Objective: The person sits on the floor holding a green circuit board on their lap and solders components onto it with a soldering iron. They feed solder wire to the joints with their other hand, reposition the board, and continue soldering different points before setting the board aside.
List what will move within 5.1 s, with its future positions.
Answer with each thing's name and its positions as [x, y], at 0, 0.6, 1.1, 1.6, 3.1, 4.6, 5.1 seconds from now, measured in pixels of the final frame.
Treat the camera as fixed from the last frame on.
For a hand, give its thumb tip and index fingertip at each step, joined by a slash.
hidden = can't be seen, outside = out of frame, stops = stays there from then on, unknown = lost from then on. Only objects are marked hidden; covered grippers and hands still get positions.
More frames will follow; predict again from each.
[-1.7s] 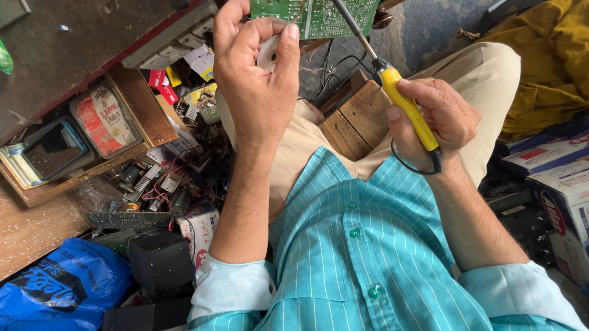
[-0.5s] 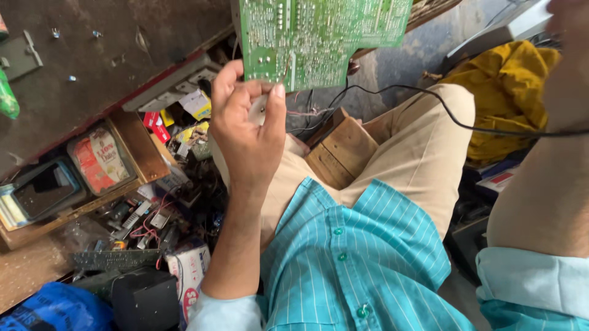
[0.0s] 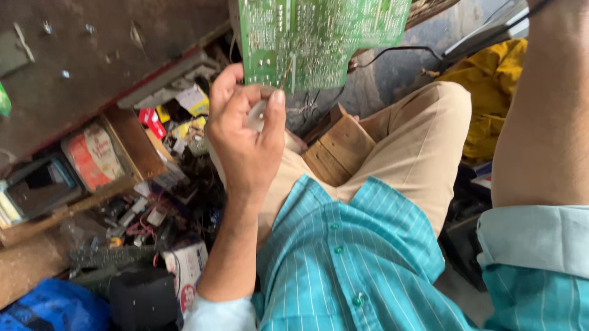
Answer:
green circuit board: [313, 32] [300, 45] [291, 51] [290, 54] [292, 55] [332, 35] [348, 17]
yellow-handled soldering iron: hidden [425, 61] [361, 120] [352, 117] [350, 113] [383, 28] [388, 23]
small white spool of desoldering wick: [258, 116] [260, 94] [257, 89] [255, 86] [256, 87] hidden hidden
left hand: [278, 95]/[272, 93] [280, 77]/[271, 76] [278, 71]/[267, 72] [274, 69]/[263, 67] [276, 67]/[264, 66] [190, 53]/[185, 57] unknown

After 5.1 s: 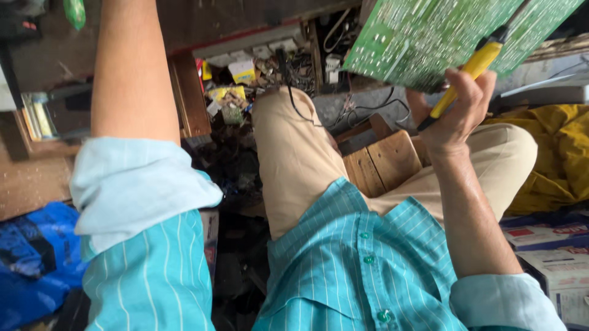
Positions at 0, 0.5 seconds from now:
green circuit board: [446, 32] [424, 43]
yellow-handled soldering iron: [488, 52] [460, 69]
right hand: [413, 83]/[452, 74] [392, 97]/[432, 83]

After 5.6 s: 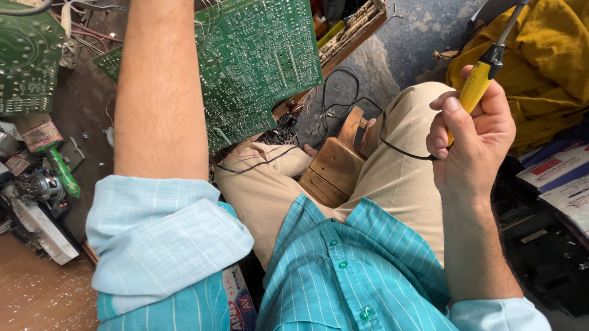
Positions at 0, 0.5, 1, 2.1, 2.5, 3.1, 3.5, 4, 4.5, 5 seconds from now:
green circuit board: [241, 66] [241, 66] [241, 66] [272, 73] stops
yellow-handled soldering iron: [483, 72] [484, 71] [474, 68] [346, 85] [341, 92] [332, 94] [334, 92] [334, 92] [334, 89] [338, 88]
right hand: [452, 101]/[464, 78] [451, 102]/[462, 79] [449, 101]/[467, 75] [362, 102]/[363, 87] [357, 105]/[355, 88] [347, 106]/[343, 89] [347, 102]/[343, 85] [348, 103]/[343, 86] [347, 100]/[342, 86] [352, 98]/[347, 84]

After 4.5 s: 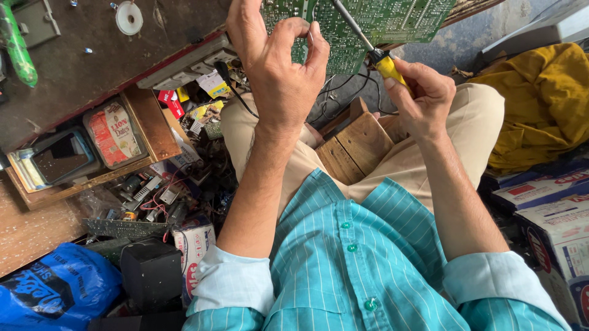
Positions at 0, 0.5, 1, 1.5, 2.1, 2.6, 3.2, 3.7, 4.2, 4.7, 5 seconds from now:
yellow-handled soldering iron: [384, 64] [391, 64] [389, 65] [385, 64] [418, 71] [390, 71] [388, 76] [408, 84] [392, 86] [390, 85] [382, 85]
short piece of solder wire: [310, 31] [308, 32] [315, 24] [315, 23] [304, 40] [310, 41] [307, 44] [318, 53] stops
left hand: [316, 26]/[303, 32] [314, 25]/[301, 32] [320, 22]/[306, 28] [319, 20]/[306, 25] [313, 34]/[300, 39] [317, 35]/[304, 41] [317, 39]/[304, 44] [327, 48]/[313, 54] stops
right hand: [391, 80]/[395, 63] [400, 79]/[404, 62] [399, 78]/[402, 62] [394, 79]/[398, 61] [417, 91]/[429, 74] [396, 92]/[400, 78] [391, 100]/[398, 84] [409, 113]/[420, 96] [397, 114]/[405, 94] [399, 108]/[404, 89] [390, 108]/[393, 88]

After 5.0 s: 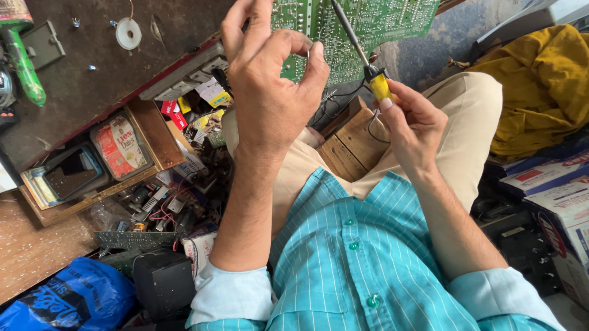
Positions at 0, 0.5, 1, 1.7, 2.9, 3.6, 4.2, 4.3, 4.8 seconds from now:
yellow-handled soldering iron: [376, 81] [377, 84] [373, 84] [387, 80] [379, 76] [422, 52] [402, 61] [395, 62] [426, 59]
short piece of solder wire: [308, 52] [308, 53] [308, 54] [310, 54] [299, 39] [283, 42] [297, 35] [298, 33] [299, 43]
left hand: [317, 46]/[306, 53] [317, 48]/[305, 55] [316, 50]/[304, 56] [318, 48]/[306, 55] [306, 38]/[294, 38] [294, 43]/[282, 43] [307, 38]/[295, 39] [307, 36]/[295, 38] [309, 41]/[297, 42]
right hand: [387, 102]/[388, 83] [386, 103]/[385, 84] [384, 103]/[384, 83] [396, 102]/[402, 86] [391, 96]/[391, 77] [420, 71]/[437, 50] [406, 73]/[419, 60] [402, 76]/[415, 64] [422, 76]/[435, 64]

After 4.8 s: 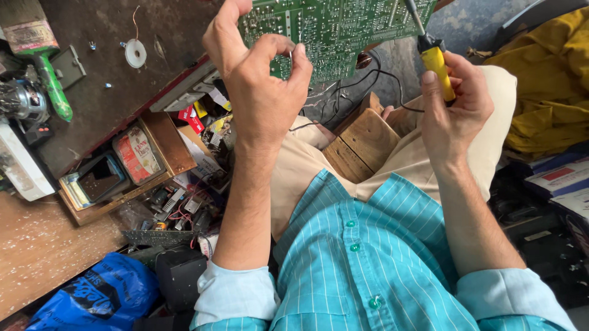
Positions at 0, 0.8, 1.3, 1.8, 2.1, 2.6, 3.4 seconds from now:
green circuit board: [331, 26] [346, 28] stops
yellow-handled soldering iron: [431, 55] [398, 64] [394, 63] [394, 64] [401, 64] [395, 65] [394, 65]
short piece of solder wire: [292, 52] [311, 29] [311, 29] [309, 33] stops
left hand: [302, 48]/[289, 51] [314, 28]/[301, 34] [313, 29]/[301, 36] [312, 33]/[299, 41] stops
right hand: [428, 74]/[441, 60] [403, 78]/[416, 64] [399, 77]/[409, 62] [399, 78]/[409, 62] [405, 78]/[416, 65] [399, 80]/[409, 64] [400, 80]/[411, 65]

